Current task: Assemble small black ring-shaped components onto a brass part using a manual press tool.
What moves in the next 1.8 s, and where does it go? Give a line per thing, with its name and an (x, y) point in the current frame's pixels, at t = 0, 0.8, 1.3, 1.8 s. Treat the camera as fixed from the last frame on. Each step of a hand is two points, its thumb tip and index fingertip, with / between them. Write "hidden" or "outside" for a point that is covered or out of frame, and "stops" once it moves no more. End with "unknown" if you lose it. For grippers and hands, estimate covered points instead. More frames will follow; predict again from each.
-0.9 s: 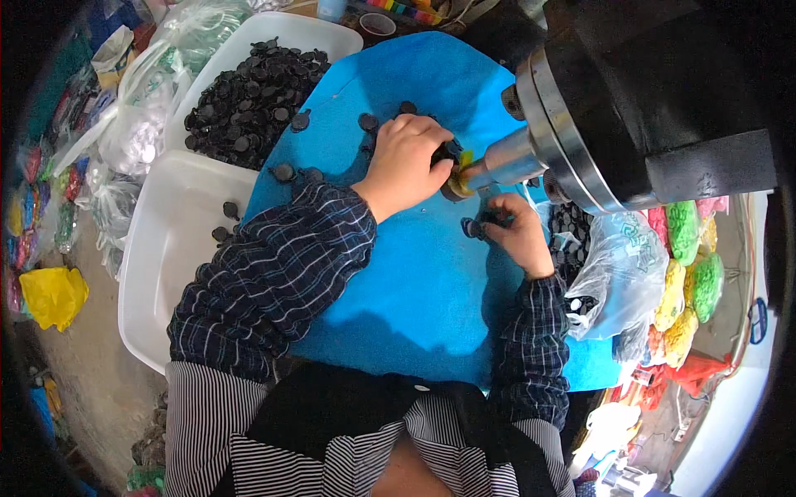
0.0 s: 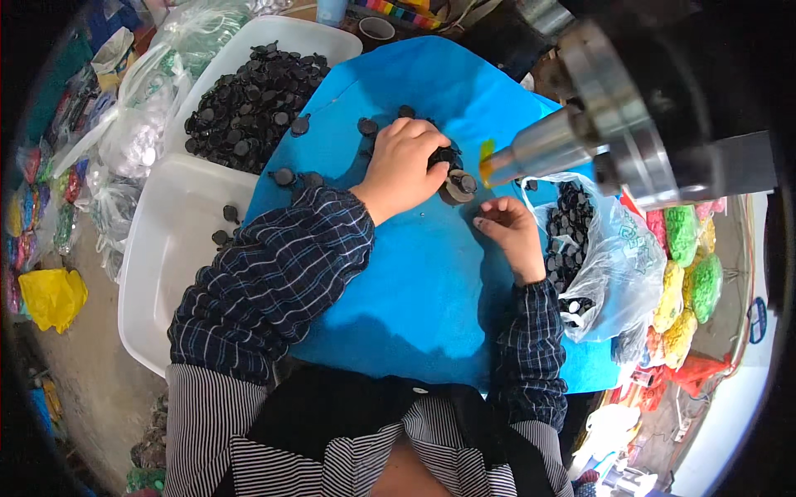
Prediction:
black round plastic cap: (466, 183) (482, 194) hidden hidden
black round plastic cap: (443, 157) (443, 161) (452, 181) (464, 182)
right hand: (475, 225)/(484, 210) (484, 199)/(499, 191) (459, 197)/(470, 194) (480, 186)/(485, 192)

